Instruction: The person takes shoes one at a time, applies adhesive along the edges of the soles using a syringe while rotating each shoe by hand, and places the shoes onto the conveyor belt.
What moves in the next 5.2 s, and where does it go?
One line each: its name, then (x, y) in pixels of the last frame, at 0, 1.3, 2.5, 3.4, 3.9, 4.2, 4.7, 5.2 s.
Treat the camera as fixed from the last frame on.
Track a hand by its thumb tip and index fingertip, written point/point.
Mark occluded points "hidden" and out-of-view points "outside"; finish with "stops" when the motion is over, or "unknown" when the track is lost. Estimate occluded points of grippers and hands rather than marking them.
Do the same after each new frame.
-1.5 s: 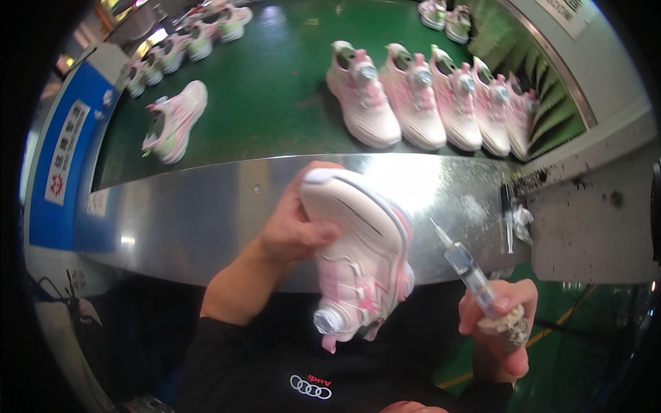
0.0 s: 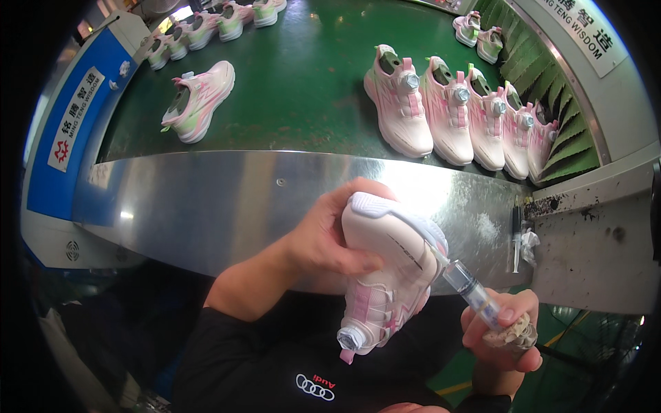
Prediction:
pink and white sneaker: (387, 271) (378, 238) (321, 246) (343, 278) (361, 286) (372, 290) (404, 289) (416, 283)
clear glue syringe with wrapped plunger: (477, 295) (440, 332) (426, 312) (421, 320) (435, 361) (453, 384) (472, 388) (468, 381)
left hand: (374, 273)/(392, 201) (336, 175)/(380, 170) (274, 188)/(291, 186) (303, 337)/(314, 291) (347, 362)/(379, 322) (376, 357)/(403, 321) (417, 341)/(434, 317) (431, 327)/(444, 309)
right hand: (535, 375)/(501, 318) (466, 393)/(451, 350) (428, 369)/(430, 332) (412, 377)/(423, 339) outside/(436, 377) outside/(453, 405) outside/(467, 409) outside/(453, 403)

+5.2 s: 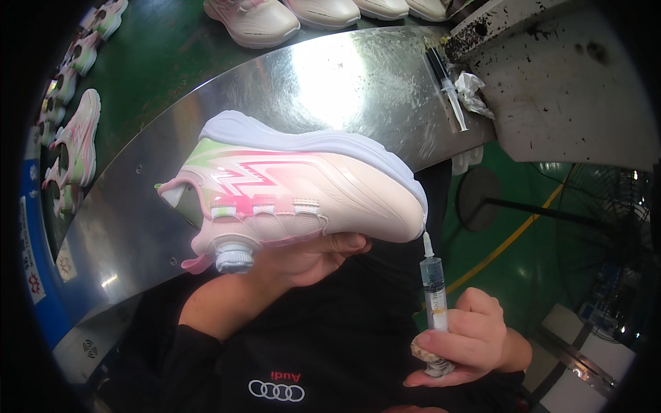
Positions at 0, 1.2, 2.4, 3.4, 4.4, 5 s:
pink and white sneaker: (299, 191) (295, 180) (294, 213) (286, 209) (214, 241) (227, 228)
clear glue syringe with wrapped plunger: (436, 301) (414, 296) (451, 313) (510, 294) (400, 134) (401, 153)
left hand: (349, 240)/(360, 210) (359, 234)/(378, 203) (330, 240)/(350, 199) (334, 274)/(351, 211) (210, 312)/(256, 263) (218, 307)/(247, 253)
right hand: (409, 371)/(419, 342) (392, 327)/(395, 323) (465, 394)/(466, 351) (491, 380)/(511, 329) (381, 191)/(397, 139) (378, 210)/(396, 161)

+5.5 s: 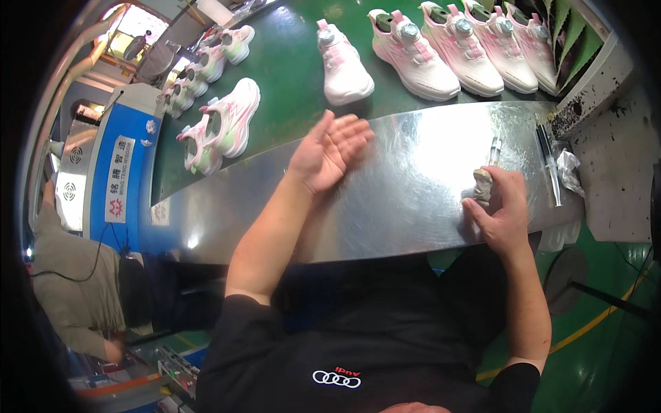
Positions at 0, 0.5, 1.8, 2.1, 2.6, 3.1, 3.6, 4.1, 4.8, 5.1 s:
pink and white sneaker: (231, 117) (231, 117) (296, 180) (324, 171) (341, 201) (330, 228) (323, 232) (322, 223) (326, 197) (333, 194)
clear glue syringe with wrapped plunger: (491, 165) (484, 169) (504, 187) (511, 211) (474, 215) (408, 234) (393, 233) (411, 233) (423, 237) (427, 264)
left hand: (321, 117)/(350, 121) (209, 159)/(207, 155) (255, 146)/(262, 138) (305, 116)/(308, 120) (319, 178)/(332, 128) (324, 234)/(332, 161) (322, 243)/(330, 170) (313, 228)/(324, 155) (291, 169)/(320, 133) (290, 155)/(320, 132)
right hand: (469, 203)/(486, 171) (462, 210)/(478, 177) (491, 219)/(505, 184) (503, 253)/(514, 209) (515, 364)/(503, 229) (543, 369)/(447, 245) (540, 360)/(427, 258) (511, 367)/(436, 256) (481, 328)/(443, 255) (465, 350)/(438, 281)

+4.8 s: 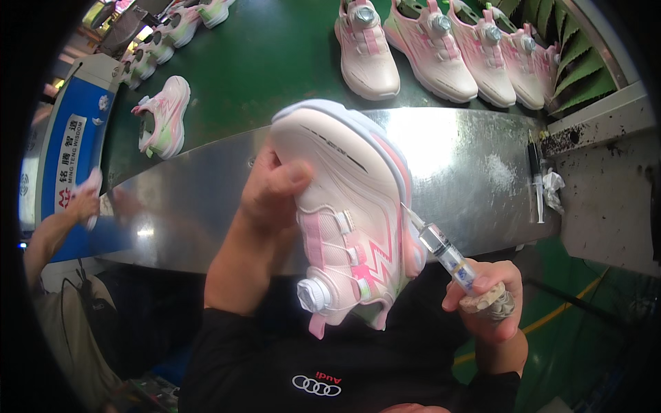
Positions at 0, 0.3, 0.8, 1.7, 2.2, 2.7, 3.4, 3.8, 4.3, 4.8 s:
pink and white sneaker: (346, 212) (348, 206) (353, 206) (322, 218) (301, 229) (328, 254) (352, 257) (387, 253) (407, 247) (416, 237)
clear glue syringe with wrapped plunger: (454, 263) (448, 285) (445, 309) (434, 291) (417, 281) (421, 290) (444, 350) (479, 374) (483, 364) (474, 353)
left hand: (299, 171)/(330, 124) (295, 150)/(328, 121) (288, 127)/(339, 119) (258, 150)/(289, 150) (238, 236)/(243, 218) (280, 313)/(293, 268) (352, 338)/(386, 293) (403, 327)/(428, 294) (434, 302)/(453, 269) (444, 291)/(458, 273)
right hand: (510, 348)/(475, 283) (487, 363)/(460, 303) (475, 376)/(457, 330) (446, 357)/(439, 316) (418, 345)/(421, 305) (416, 358)/(423, 315) outside/(446, 376) outside/(474, 402) outside/(467, 393) (438, 387)/(454, 377)

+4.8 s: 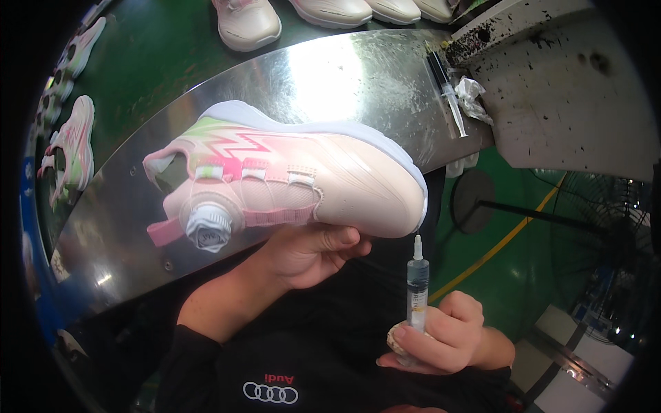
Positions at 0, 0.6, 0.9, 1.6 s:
pink and white sneaker: (294, 181) (292, 172) (291, 168) (242, 214)
clear glue syringe with wrapped plunger: (416, 299) (407, 296) (405, 299) (427, 193)
left hand: (348, 234)/(361, 209) (351, 228)/(375, 200) (346, 226)/(370, 196) (262, 297)/(303, 241)
right hand: (387, 346)/(399, 334) (383, 328)/(389, 323) (383, 336)/(392, 331) (392, 248)/(417, 213)

